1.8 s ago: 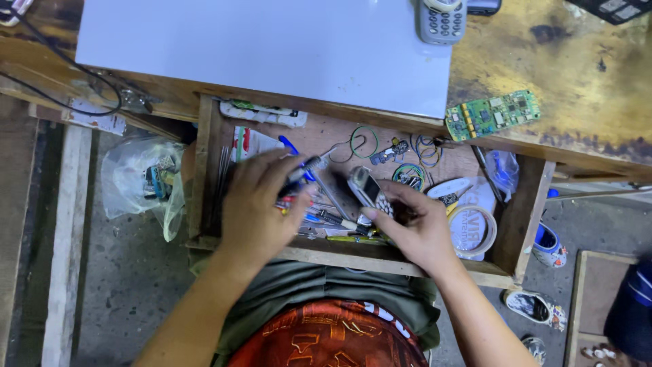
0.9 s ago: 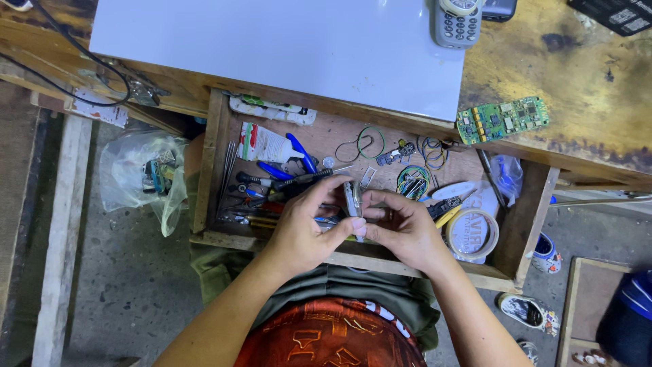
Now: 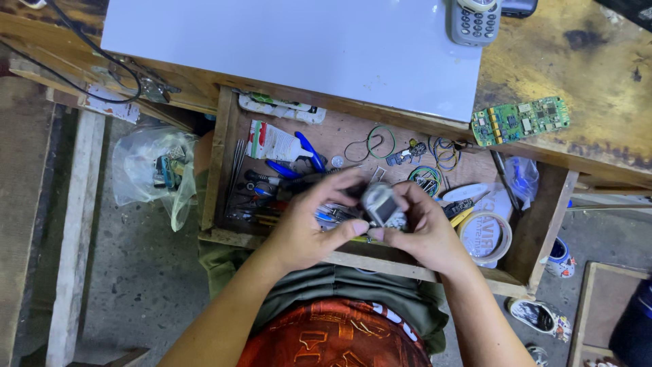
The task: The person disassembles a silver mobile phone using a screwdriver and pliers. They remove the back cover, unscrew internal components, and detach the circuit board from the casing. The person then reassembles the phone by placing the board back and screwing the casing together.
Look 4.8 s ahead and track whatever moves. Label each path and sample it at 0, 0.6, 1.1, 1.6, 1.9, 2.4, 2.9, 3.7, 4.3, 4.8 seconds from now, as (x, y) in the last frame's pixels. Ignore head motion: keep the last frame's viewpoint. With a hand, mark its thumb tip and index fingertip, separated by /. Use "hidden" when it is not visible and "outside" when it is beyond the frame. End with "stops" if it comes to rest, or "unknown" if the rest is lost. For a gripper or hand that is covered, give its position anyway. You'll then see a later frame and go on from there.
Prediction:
silver mobile phone: (382, 207) (415, 195) (384, 200) (404, 214) (405, 214) (403, 215) (412, 212) (411, 217) stops
grey precision screwdriver: hidden (277, 199) (316, 197) (366, 220) (369, 218) (368, 220) (375, 222) (370, 225) (365, 222) (361, 226)
left hand: (361, 223)/(355, 172) (294, 199)/(285, 188) (321, 204)/(318, 181) (367, 233)/(371, 214) (367, 233)/(371, 214) (363, 239)/(373, 217) (379, 240)/(377, 220) (376, 230)/(366, 228) (374, 227)/(361, 228) (372, 227)/(360, 219)
right hand: (380, 234)/(383, 200) (439, 178)/(406, 172) (400, 206)/(386, 176) (436, 175)/(388, 190) (440, 175)/(390, 190) (437, 181)/(389, 192) (444, 192)/(399, 194) (442, 191)/(396, 196) (439, 187)/(395, 195) (438, 188)/(397, 196)

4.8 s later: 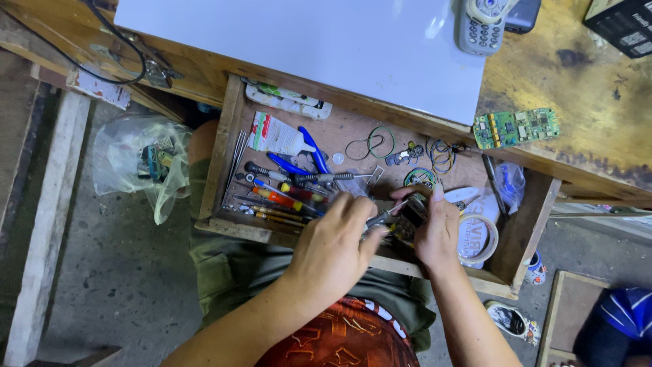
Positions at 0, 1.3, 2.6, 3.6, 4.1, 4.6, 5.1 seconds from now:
silver mobile phone: (410, 217) (409, 213) (420, 225) (424, 232) (425, 237) (430, 242) (430, 242)
grey precision screwdriver: (376, 220) (341, 208) (325, 206) stops
grey precision screwdriver: hidden hidden (387, 249) (394, 259) (389, 260) (386, 266) (382, 263)
left hand: (380, 223)/(368, 215) (334, 221)/(340, 197) (384, 267)/(399, 239) (397, 263)/(393, 250) (392, 261)/(382, 250) (395, 269)/(386, 252) (396, 267)/(386, 250)
right hand: (440, 189)/(398, 196) (459, 190)/(414, 196) (450, 226)/(421, 220) (456, 241)/(425, 233) stops

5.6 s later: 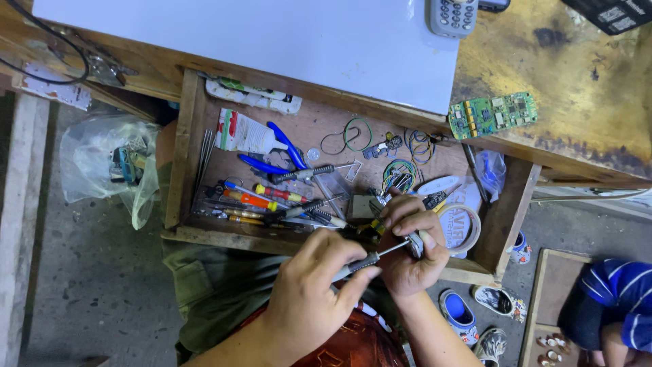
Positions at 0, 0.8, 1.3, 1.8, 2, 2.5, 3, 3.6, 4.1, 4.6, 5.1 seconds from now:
silver mobile phone: (410, 240) (407, 234) (405, 234) (405, 233) (391, 215) (369, 201) (359, 199) (352, 203) (348, 216) (346, 212) (336, 201)
grey precision screwdriver: (361, 264) (355, 255) (360, 257) (359, 256) (347, 235) (295, 192) stops
left hand: (368, 265)/(357, 251) (364, 262)/(355, 252) (367, 259)/(360, 254) (363, 255)/(356, 257) (356, 234)/(350, 225) (365, 231)/(347, 199) (351, 230)/(342, 207) (357, 231)/(341, 184) (346, 230)/(348, 182) (340, 225)/(342, 177) (339, 205)/(327, 163)
right hand: (431, 238)/(400, 231) (427, 233)/(397, 228) (429, 233)/(397, 228) (428, 234)/(394, 230) (440, 206)/(404, 203) (410, 182)/(386, 169) (375, 195)/(370, 162) (357, 210)/(360, 172) (352, 217)/(349, 180) (349, 213)/(347, 178) (348, 213)/(341, 183)

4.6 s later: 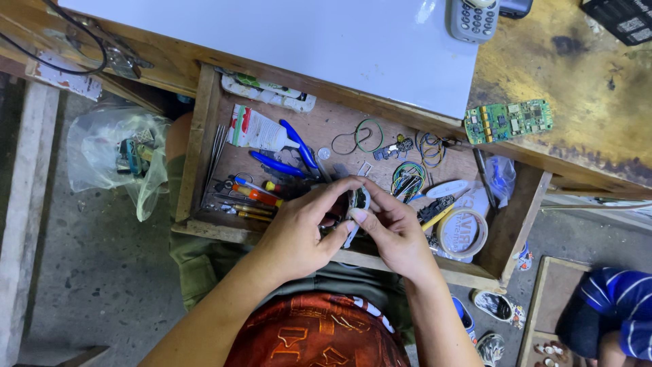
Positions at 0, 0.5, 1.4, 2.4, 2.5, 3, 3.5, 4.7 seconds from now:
silver mobile phone: (356, 212) (347, 201) (391, 215) (386, 206) (385, 207) (384, 208) (379, 208) (387, 208)
grey precision screwdriver: (317, 187) (317, 187) (317, 187) (370, 240) (370, 241) (356, 247) (350, 246) (337, 237)
left hand: (350, 225)/(355, 178) (350, 205)/(340, 162) (271, 176)/(264, 157) (349, 260)/(358, 240) (350, 260)/(359, 241) (338, 271)/(360, 251) (344, 256)/(342, 241) (335, 249)/(331, 238)
right hand: (358, 214)/(357, 179) (358, 214)/(351, 184) (409, 191)/(375, 172) (405, 182)/(377, 156) (404, 183)/(376, 158) (395, 187)/(375, 162) (389, 188)/(374, 164) (402, 186)/(378, 161)

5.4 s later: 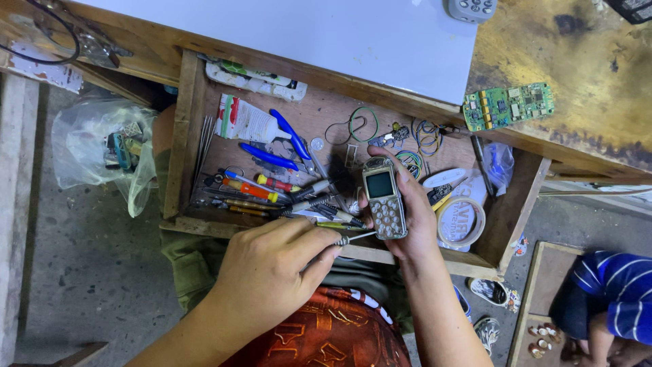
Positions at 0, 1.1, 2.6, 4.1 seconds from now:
grey precision screwdriver: (334, 244) (351, 232) (345, 203) (347, 191)
left hand: (335, 254)/(332, 241) (359, 239)/(352, 224) (351, 212)/(342, 204) (353, 202)/(342, 192)
right hand: (403, 173)/(372, 150) (400, 178)/(377, 149) (406, 188)/(407, 153) (382, 196)/(388, 161)

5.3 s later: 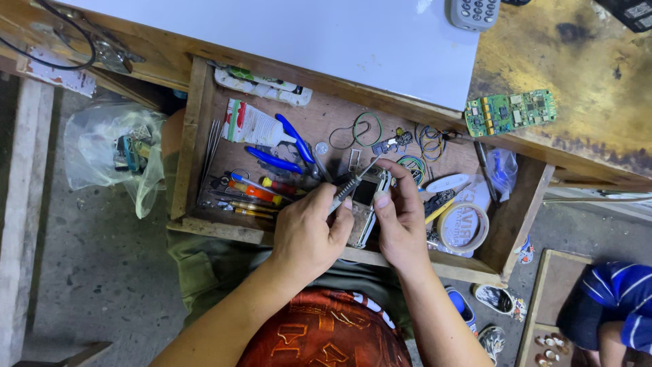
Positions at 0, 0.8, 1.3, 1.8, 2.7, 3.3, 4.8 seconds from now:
silver mobile phone: (367, 207) (366, 205) (371, 198) (366, 194) (363, 199) (364, 198) (393, 203)
grey precision screwdriver: (344, 192) (340, 190) (331, 190) (331, 189) (325, 183) (324, 179) (341, 207)
left hand: (350, 203)/(338, 202) (348, 198)/(336, 201) (359, 211)/(343, 193) (357, 220)/(337, 207) (351, 219)/(331, 204) (345, 207)/(340, 208) (336, 221)/(335, 199)
right hand: (377, 194)/(378, 165) (376, 196)/(379, 163) (379, 191)/(386, 158) (372, 196)/(389, 158) (385, 195)/(392, 155) (385, 190)/(387, 152) (423, 184)/(371, 169)

